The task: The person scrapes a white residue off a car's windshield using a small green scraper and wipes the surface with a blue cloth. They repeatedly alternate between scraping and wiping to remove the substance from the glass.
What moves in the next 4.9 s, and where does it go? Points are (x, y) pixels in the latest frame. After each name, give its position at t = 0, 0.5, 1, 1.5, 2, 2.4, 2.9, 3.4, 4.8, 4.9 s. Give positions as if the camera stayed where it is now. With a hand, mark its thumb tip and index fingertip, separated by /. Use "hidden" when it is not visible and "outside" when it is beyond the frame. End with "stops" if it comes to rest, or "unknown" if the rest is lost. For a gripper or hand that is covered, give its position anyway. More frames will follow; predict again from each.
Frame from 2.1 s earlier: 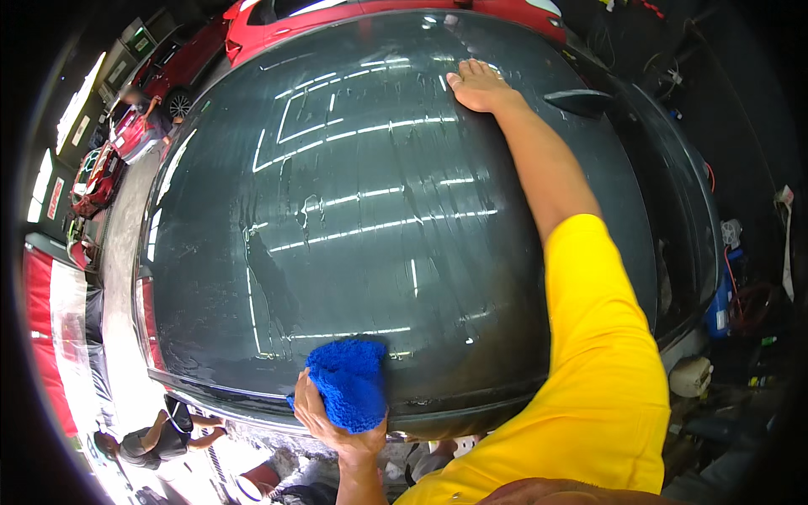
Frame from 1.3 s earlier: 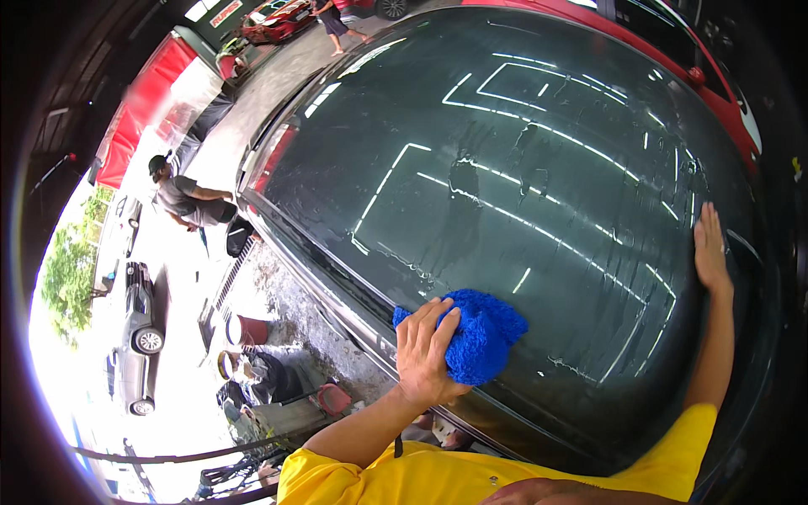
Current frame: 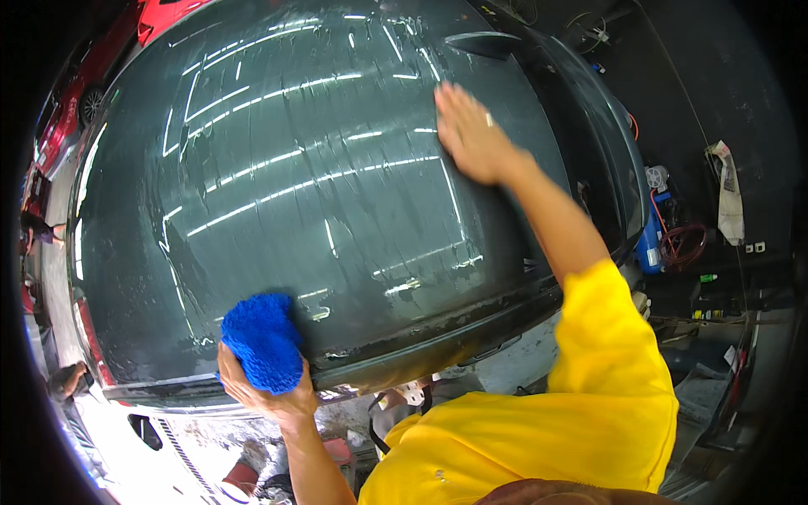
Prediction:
blue microfiber cloth: (264, 341) (265, 341) (261, 337) (255, 336) (250, 348) (246, 352) (245, 359) (244, 361) (248, 346) (242, 345)
small green scraper: hidden hidden hidden hidden (478, 79) (480, 97) (487, 89) hidden hidden hidden
left hand: (287, 351)/(224, 343) (286, 350)/(228, 345) (283, 342)/(225, 342) (275, 344)/(223, 343) (271, 356)/(216, 354) (268, 356)/(215, 353) (265, 365)/(214, 360) (266, 366)/(216, 363) (267, 354)/(217, 349) (264, 351)/(213, 345)
right hand: (443, 126)/(443, 92) (509, 244)/(509, 201) (503, 226)/(505, 184) (458, 85)/(459, 64) (482, 89)/(471, 69) (492, 118)/(481, 95) (493, 91)/(492, 78) (503, 67)/(500, 56) (511, 184)/(511, 150) (493, 115)/(495, 93)

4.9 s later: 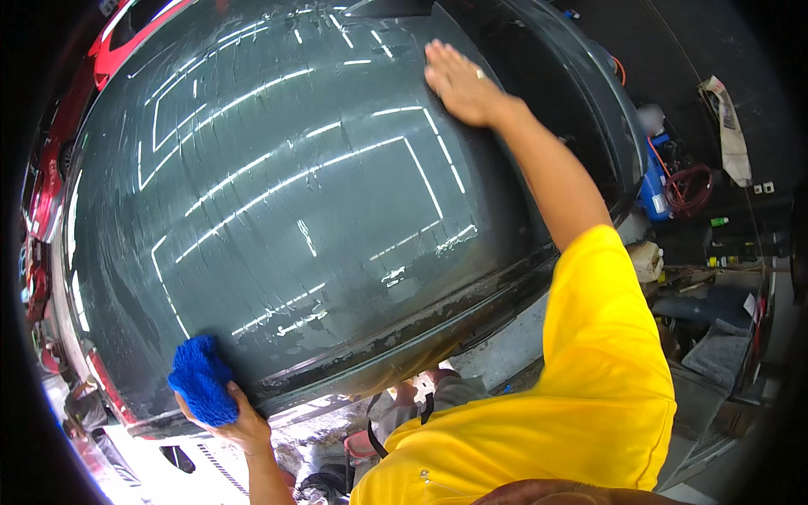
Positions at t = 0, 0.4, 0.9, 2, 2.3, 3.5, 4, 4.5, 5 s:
blue microfiber cloth: (203, 380) (203, 368) (198, 361) (199, 354) (198, 347) (196, 368) (206, 366) (212, 368) (212, 358)
left hand: (225, 383)/(177, 384) (227, 375)/(171, 377) (225, 366)/(166, 371) (226, 364)/(164, 366) (223, 357)/(163, 359) (222, 378)/(167, 375) (237, 377)/(171, 375) (250, 370)/(176, 371) (239, 366)/(182, 361)
right hand: (431, 73)/(433, 48) (475, 250)/(470, 198) (415, 180)/(416, 128) (299, 271)/(316, 208) (501, 194)/(528, 173) (459, 50)/(465, 37) (450, 189)/(442, 137) (379, 276)/(358, 220) (258, 314)/(226, 266)

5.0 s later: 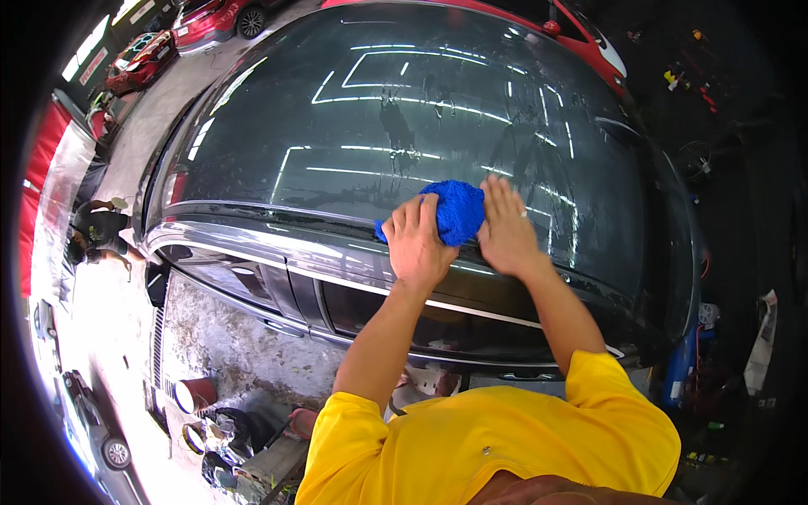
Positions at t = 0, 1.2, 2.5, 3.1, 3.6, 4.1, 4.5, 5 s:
blue microfiber cloth: (452, 212) (428, 190) (469, 139) (446, 160) (439, 177) (440, 166) stops
left hand: (453, 233)/(433, 195) outside (351, 411)/(350, 412) (389, 463)/(394, 456) outside outside (394, 462)/(387, 464) (388, 440)/(383, 442)
right hand: (480, 221)/(487, 184) (457, 209)/(466, 180) (493, 165)/(504, 143) (474, 188)/(481, 165) (460, 204)/(463, 184) (465, 191)/(479, 164) stops

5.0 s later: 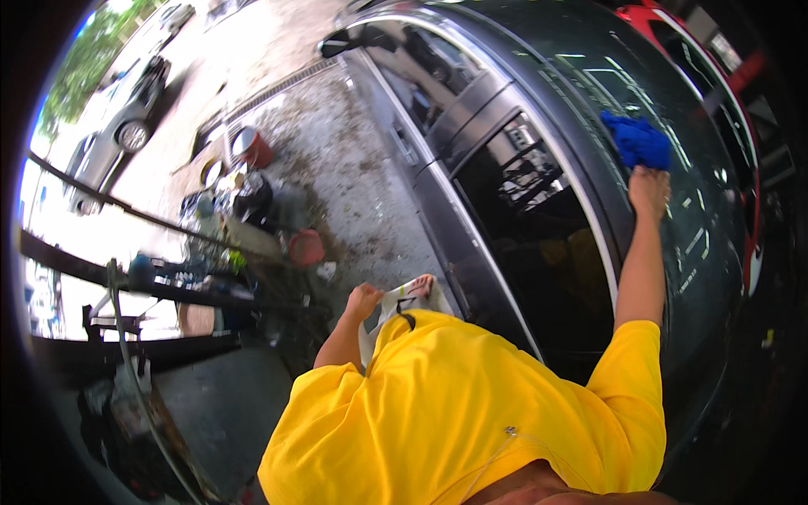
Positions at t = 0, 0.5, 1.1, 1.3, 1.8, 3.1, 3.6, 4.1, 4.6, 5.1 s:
blue microfiber cloth: (639, 141) (639, 143) (638, 130) (638, 134) (635, 139) (649, 166) (653, 164) (661, 139) (642, 92) (544, 32)
left hand: (383, 295)/(375, 295) (386, 302)/(379, 303) (391, 277)/(386, 278) (396, 272)/(391, 272) (403, 243)/(397, 242) (445, 170)/(441, 157) (646, 178)/(669, 150) (677, 139)/(675, 130) (651, 85)/(636, 65) (554, 51)/(529, 23)
right hand: (644, 166)/(658, 167) (644, 167)/(657, 166) (637, 154)/(648, 159) (638, 156)/(652, 160) (639, 165)/(654, 167) (646, 192)/(659, 187) (642, 183)/(657, 181) (638, 169)/(657, 165) (603, 123)/(617, 115) (585, 98)/(599, 89)

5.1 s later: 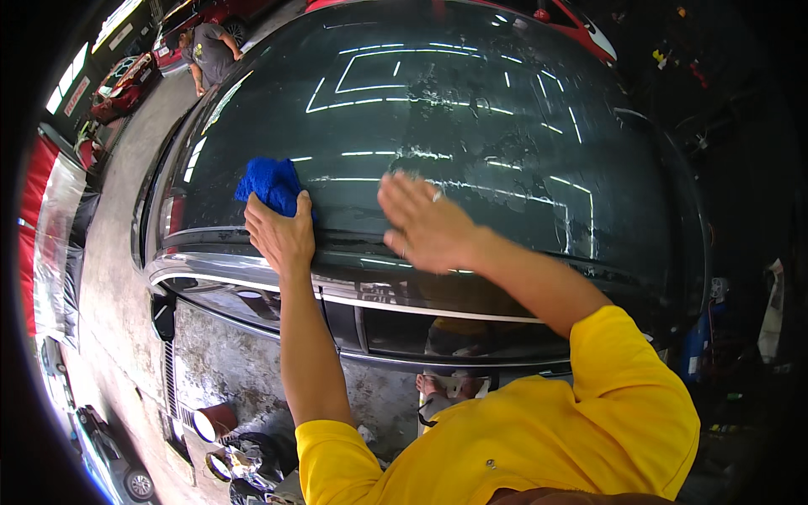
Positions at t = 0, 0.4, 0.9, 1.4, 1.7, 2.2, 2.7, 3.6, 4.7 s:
right hand: (388, 223)/(387, 179) (402, 63)/(416, 51) (375, 93)/(384, 72) (355, 180)/(357, 144) (370, 65)/(384, 51) (386, 59)/(394, 47) (350, 194)/(347, 157) (356, 162)/(364, 126) (411, 58)/(422, 46)

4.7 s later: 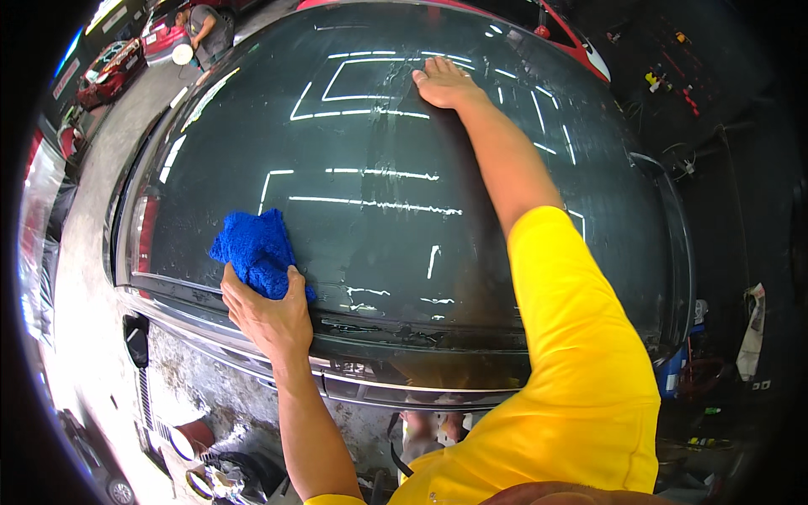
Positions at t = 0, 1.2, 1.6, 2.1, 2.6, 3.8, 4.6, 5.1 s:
blue microfiber cloth: (256, 251) (252, 263) (252, 255) (250, 257) (249, 262) (239, 260) (225, 283) (222, 287)
left hand: (286, 277)/(230, 266) (279, 281)/(223, 275) (279, 272)/(224, 264) (274, 277)/(221, 269) (270, 280)/(220, 273) (258, 276)/(213, 270) (244, 296)/(201, 292) (244, 302)/(196, 303)
right hand: (410, 85)/(421, 70) (478, 238)/(471, 194) (473, 127)/(477, 104) (506, 104)/(510, 90) (546, 259)/(542, 217) (547, 153)/(547, 131) (542, 144)/(539, 121) (525, 129)/(523, 109)

